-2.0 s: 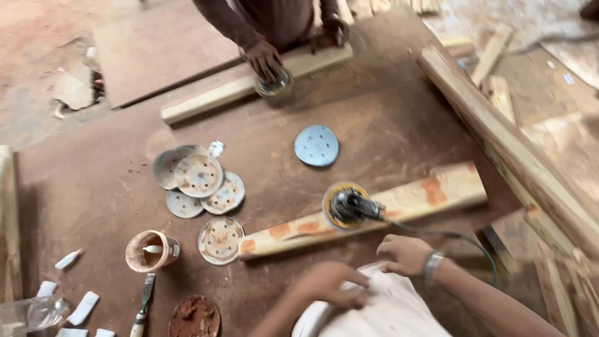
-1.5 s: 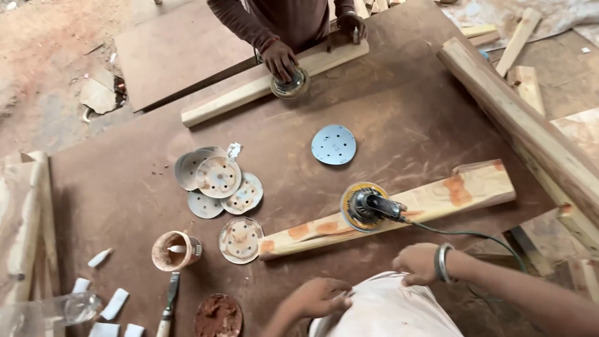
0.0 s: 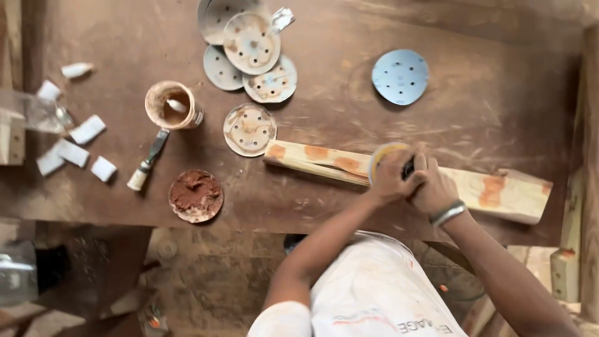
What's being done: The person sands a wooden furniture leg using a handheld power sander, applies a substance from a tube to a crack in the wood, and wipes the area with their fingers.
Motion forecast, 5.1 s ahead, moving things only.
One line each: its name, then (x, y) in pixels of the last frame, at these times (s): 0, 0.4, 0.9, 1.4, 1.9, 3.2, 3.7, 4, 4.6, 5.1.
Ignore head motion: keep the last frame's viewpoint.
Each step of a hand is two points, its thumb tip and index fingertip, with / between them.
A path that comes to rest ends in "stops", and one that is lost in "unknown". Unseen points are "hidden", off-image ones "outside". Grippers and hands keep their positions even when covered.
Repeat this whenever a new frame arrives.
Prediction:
black and yellow orbital power sander: (397, 167) (363, 149) (393, 145) (453, 172) (461, 171) (451, 171) stops
plastic cup of brown powder: (173, 106) (173, 106) (173, 106) (173, 106) (173, 106) (173, 106) (199, 108) (231, 146) (256, 186) (270, 186)
small white glue bottle: (176, 106) (176, 106) (176, 106) (176, 106) (176, 106) (176, 106) (198, 105) (228, 144) (250, 188) (265, 187)
left hand: (421, 169)/(412, 143) (376, 151)/(385, 139) (385, 166)/(379, 146) (343, 175)/(315, 151) (340, 175)/(342, 156) (193, 102)/(171, 99) (203, 118)/(192, 112) (234, 157)/(220, 147) (256, 195)/(245, 183) (267, 197)/(256, 185)
right hand: (404, 183)/(414, 154) (381, 190)/(389, 154) (407, 182)/(423, 138) (448, 195)/(494, 157) (441, 179)/(489, 148) (391, 158)/(422, 137) (277, 172)/(277, 148) (261, 170)/(259, 146) (266, 194)/(261, 182) (279, 192)/(278, 182)

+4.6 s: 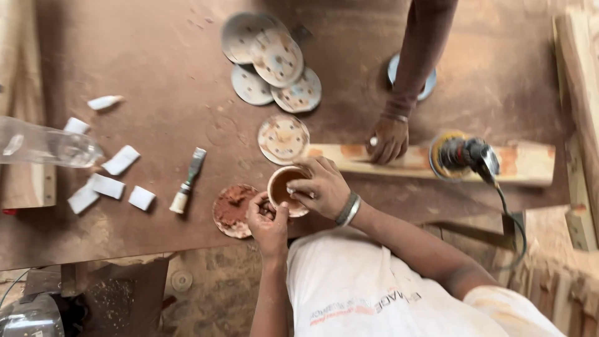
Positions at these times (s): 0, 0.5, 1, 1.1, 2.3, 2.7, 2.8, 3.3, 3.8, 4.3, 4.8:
small white glue bottle: (291, 190) (302, 188) (313, 186) (325, 186) (386, 192) (372, 167) (369, 160) (362, 160) (350, 159) (361, 160) (376, 160)
left hand: (285, 202)/(272, 193) (294, 203)/(282, 194) (292, 201)/(280, 191) (288, 201)/(276, 192) (294, 191)/(292, 197) (294, 195)/(292, 199) (294, 197)/(292, 200) (295, 200)/(294, 201) stops
right hand: (296, 199)/(291, 187) (306, 196)/(303, 187) (318, 194)/(321, 185) (329, 194)/(332, 185) (381, 198)/(384, 193) (372, 181)/(373, 168) (372, 172)/(372, 162) (364, 171)/(364, 161) (352, 170)/(354, 163) (363, 170)/(365, 163) (380, 168)/(381, 162)

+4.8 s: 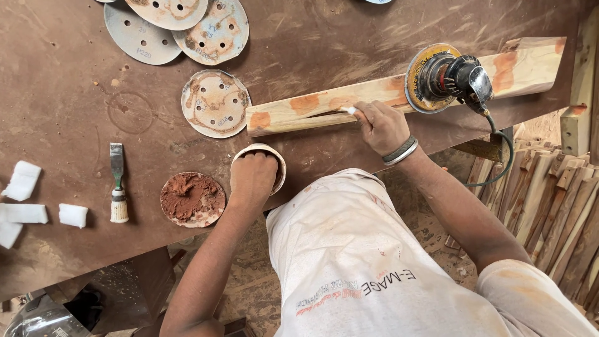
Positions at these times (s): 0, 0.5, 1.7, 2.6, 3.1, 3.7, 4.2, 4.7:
small white glue bottle: (350, 110) (346, 114) (334, 115) (349, 115) stops
right hand: (356, 114)/(356, 105) (350, 117)/(350, 108) (335, 105)/(342, 109) (341, 120)/(352, 112) stops

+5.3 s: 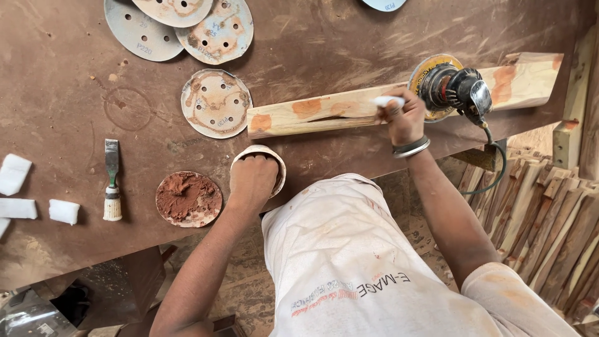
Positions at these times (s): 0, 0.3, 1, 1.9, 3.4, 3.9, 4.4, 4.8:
small white glue bottle: (388, 101) (395, 90) (387, 95) (339, 110) (339, 112) (348, 107) (390, 86) (387, 88)
left hand: (267, 172)/(265, 174) (265, 173)/(264, 173) (282, 161)/(282, 160) (256, 130)/(261, 127) (248, 127)/(250, 126) (247, 128)/(247, 128) (277, 121)/(283, 120) (305, 113)/(309, 114)
right hand: (391, 103)/(383, 99) (406, 90)/(393, 89) (400, 94)/(387, 95) (331, 116)/(337, 109) (332, 116)/(341, 112) (340, 109)/(345, 107) (395, 87)/(385, 85) (394, 88)/(383, 88)

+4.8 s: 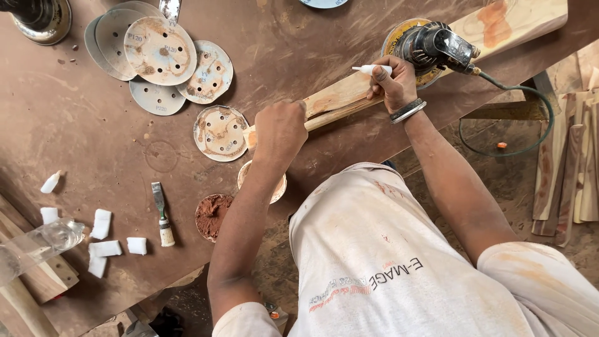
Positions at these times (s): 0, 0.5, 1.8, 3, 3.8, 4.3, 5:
left hand: (293, 119)/(297, 119) (292, 122)/(296, 123) (295, 124)/(297, 126) (297, 123)/(300, 127) (297, 123)/(301, 125) (299, 121)/(303, 124) (308, 120)/(307, 123)
right hand: (377, 67)/(372, 70) (375, 67)/(370, 70) (371, 69)/(369, 74) (366, 72)/(364, 76) stops

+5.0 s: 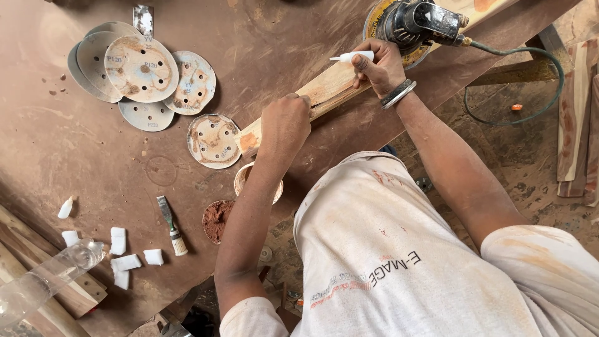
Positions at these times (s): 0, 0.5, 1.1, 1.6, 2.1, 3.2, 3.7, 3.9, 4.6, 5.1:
small white glue bottle: (355, 57) (355, 57) (353, 58) (356, 56) (357, 55) (357, 58) (359, 60) (358, 59) (356, 59) (368, 56)
left hand: (301, 111)/(300, 114) (300, 113)/(304, 111) (306, 110)/(305, 111) (303, 143)/(295, 93) (315, 149)/(316, 99) (314, 156)/(320, 113) (314, 153)/(323, 111) (315, 155)/(323, 112) (262, 147)/(261, 147) (257, 181)/(259, 180)
right hand: (354, 56)/(353, 59) (354, 56)/(352, 59) (352, 57)/(351, 60) (355, 57)/(355, 59) (356, 55)/(355, 58) (356, 58)/(354, 60) (357, 60)/(356, 61) (358, 60)/(355, 61) (356, 59)/(356, 60) (370, 57)/(369, 57)

